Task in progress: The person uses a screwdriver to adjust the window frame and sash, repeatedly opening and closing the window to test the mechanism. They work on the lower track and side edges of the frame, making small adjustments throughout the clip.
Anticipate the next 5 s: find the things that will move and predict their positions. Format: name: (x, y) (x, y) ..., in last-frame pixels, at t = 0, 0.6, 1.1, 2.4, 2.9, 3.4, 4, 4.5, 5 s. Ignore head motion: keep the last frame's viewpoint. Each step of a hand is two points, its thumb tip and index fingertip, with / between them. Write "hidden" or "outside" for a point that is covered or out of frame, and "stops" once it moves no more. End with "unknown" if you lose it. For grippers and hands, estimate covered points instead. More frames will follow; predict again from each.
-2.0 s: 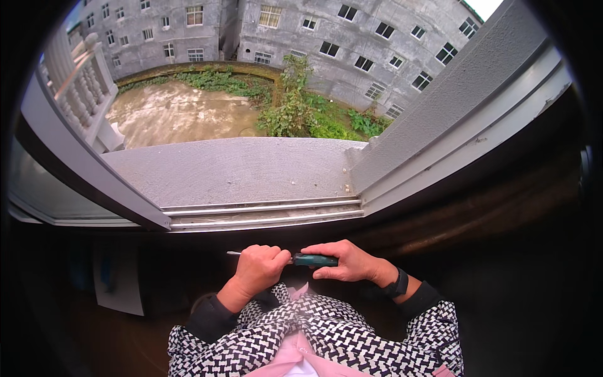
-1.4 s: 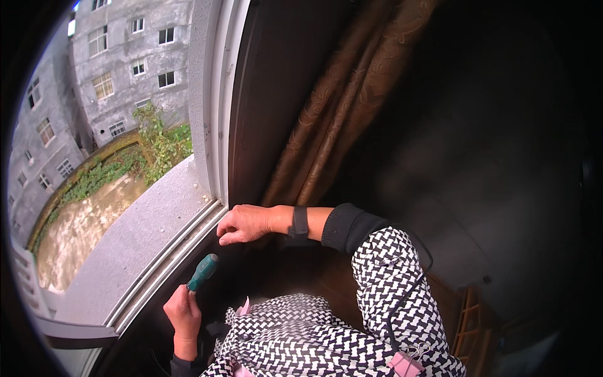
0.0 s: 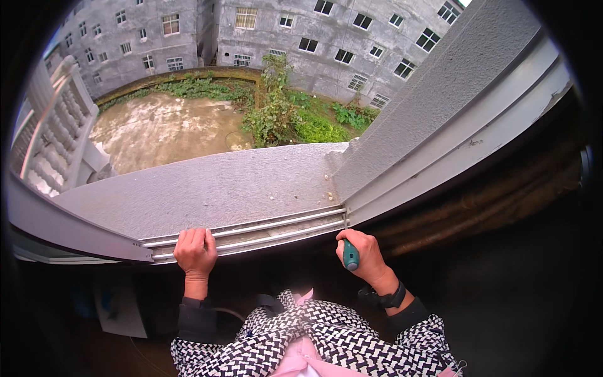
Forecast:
green-handled screwdriver: (350, 247) (324, 262) (335, 258) (230, 217) (285, 224) (261, 234) (275, 236) (273, 228) (256, 233)
left hand: (207, 231)/(205, 237) (207, 233)/(205, 240) (206, 234)/(204, 240) (205, 235)/(205, 239) (204, 236)/(202, 239) (205, 240)/(204, 240) (203, 239)/(202, 238) (203, 245)/(203, 239) (205, 247)/(204, 240)
right hand: (341, 243)/(341, 238) (316, 264)/(313, 258) (331, 266)/(324, 256) (232, 229)/(239, 226) (281, 230)/(275, 232) (263, 244)/(253, 236) (286, 247)/(269, 238) (285, 230)/(272, 226) (264, 234)/(250, 231)

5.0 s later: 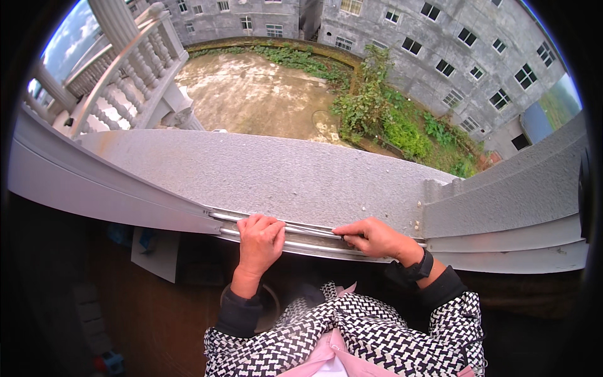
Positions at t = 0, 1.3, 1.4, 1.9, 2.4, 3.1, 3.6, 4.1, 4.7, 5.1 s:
green-handled screwdriver: (339, 236) (354, 205) (355, 229) (313, 229) (412, 259) (392, 258) (376, 252) (395, 257) (371, 250) (390, 253)
left hand: (282, 231)/(284, 224) (260, 202)/(256, 184) (264, 215)/(265, 204) (267, 224)/(270, 212) (324, 250)/(327, 242) (328, 251)/(332, 240) (328, 249)/(333, 238) (313, 246)/(313, 238) (318, 248)/(321, 230) (307, 246)/(307, 236)
right hand: (346, 240)/(334, 231) (363, 213)/(352, 204) (368, 236)/(357, 225) (322, 236)/(309, 226) (419, 267)/(417, 260) (397, 266)/(398, 264) (382, 258)/(376, 250) (400, 266)/(397, 256) (378, 254)/(370, 245) (396, 258)/(391, 250)

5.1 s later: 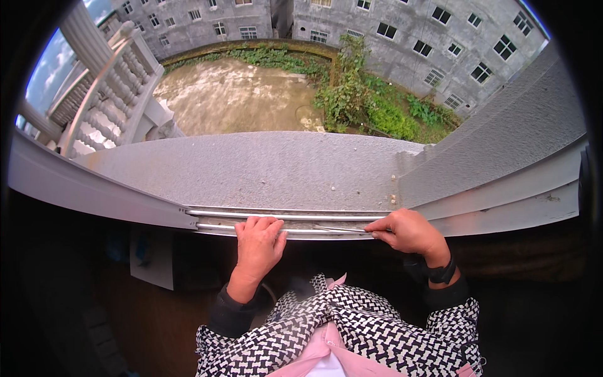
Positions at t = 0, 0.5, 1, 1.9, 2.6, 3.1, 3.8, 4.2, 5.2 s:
green-handled screwdriver: (367, 232) (376, 172) (391, 223) (420, 268) (416, 277) (412, 276) (414, 269) (409, 277) (396, 258)
left hand: (283, 234)/(282, 224) (268, 215)/(268, 195) (276, 240)/(282, 225) (326, 250)/(339, 239) (389, 224)/(393, 223) (381, 223)/(392, 226) (385, 210)/(387, 209) (348, 229)/(363, 208) (266, 239)/(270, 227)
right hand: (374, 236)/(368, 229) (384, 188)/(378, 172) (384, 243)/(389, 234) (400, 280)/(409, 273) (403, 290)/(415, 284) (402, 288)/(412, 282) (406, 287)/(415, 280) (408, 296)/(417, 271) (406, 283)/(402, 256)

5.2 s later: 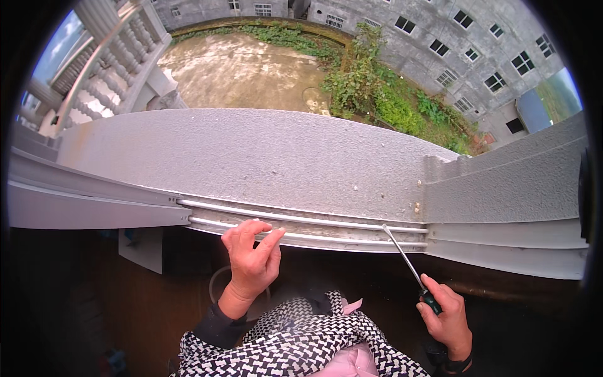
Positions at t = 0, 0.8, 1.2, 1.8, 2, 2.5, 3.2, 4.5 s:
green-handled screwdriver: (416, 277) (327, 247) (254, 222) (257, 162) (378, 205) (420, 239) (373, 243) (325, 307)
sliding glass window sash: (80, 209) (80, 209) (80, 209) (80, 209) (80, 209) (80, 209) (22, 168) outside
left hand: (273, 242)/(280, 229) (240, 258)/(241, 243) (220, 260)/(221, 243) (199, 264)/(199, 248) (197, 266)/(197, 253) (194, 285)/(192, 277) (140, 162)/(73, 180) (396, 302)/(449, 299)
right hand: (422, 304)/(424, 276) (346, 256)/(330, 247) (285, 233)/(266, 221) (285, 185)/(271, 169) (392, 231)/(382, 206) (426, 256)/(419, 242) (380, 266)/(378, 244) (336, 322)/(329, 304)

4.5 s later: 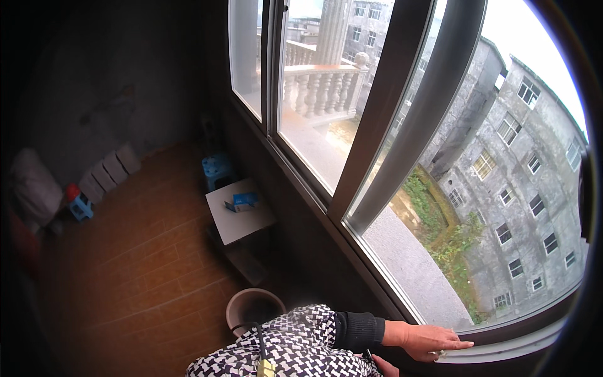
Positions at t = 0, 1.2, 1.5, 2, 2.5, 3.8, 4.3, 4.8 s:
green-handled screwdriver: (368, 357) (369, 343) (349, 356) (312, 369) (237, 376) (220, 217) (269, 120) (288, 138)
sliding glass window sash: (490, 212) (444, 241) stops
sliding glass window sash: (247, 52) (247, 52) (247, 52) (247, 52) (247, 52) (247, 52) (250, 56) (273, 67)
left hand: (435, 354)/(473, 337) (342, 214)/(334, 201) (301, 330)/(302, 315) (269, 370)/(269, 355) (240, 376)/(244, 363) (209, 143)/(214, 134) (231, 79)/(226, 71) (229, 82)/(228, 74)
right hand: (367, 370)/(371, 357) (372, 366)/(375, 353) (352, 372)/(354, 361) outside/(317, 370) outside/(236, 375) (212, 212)/(215, 213) (268, 118)/(273, 119) (291, 131)/(296, 139)

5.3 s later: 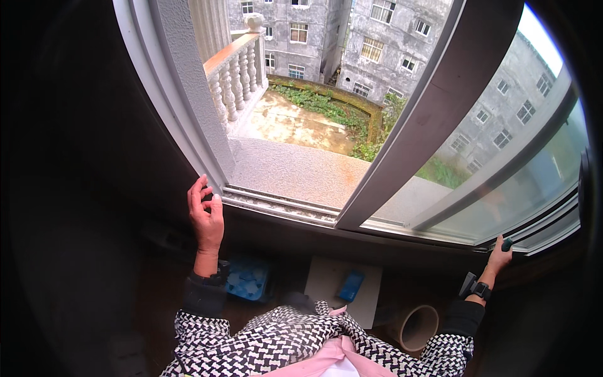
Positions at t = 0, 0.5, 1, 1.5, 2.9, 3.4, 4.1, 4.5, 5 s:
green-handled screwdriver: (506, 245) (471, 282) (444, 331) (430, 316) (404, 368) (454, 344) (448, 340) (426, 345) (419, 340)
sliding glass window sash: (490, 160) (530, 174) (540, 181) (545, 199) (540, 318) stops
sliding glass window sash: (462, 156) (462, 156) (462, 156) (462, 156) (462, 156) (462, 156) (579, 249) hidden hidden
left hand: (217, 197)/(205, 176) (371, 218)/(363, 155) (459, 216)/(456, 162) (457, 208)/(451, 193) (428, 184)/(433, 189) (496, 298)/(509, 271) (503, 279)/(519, 261) (517, 280)/(528, 266) (526, 276)/(527, 269)
right hand: (500, 233)/(502, 242) (463, 274)/(466, 282) (437, 320)/(440, 325) (423, 307)/(430, 311) (399, 358)/(402, 362) (439, 330)/(451, 329) (431, 319)/(452, 312) (408, 329)/(447, 315) (411, 321)/(438, 310)

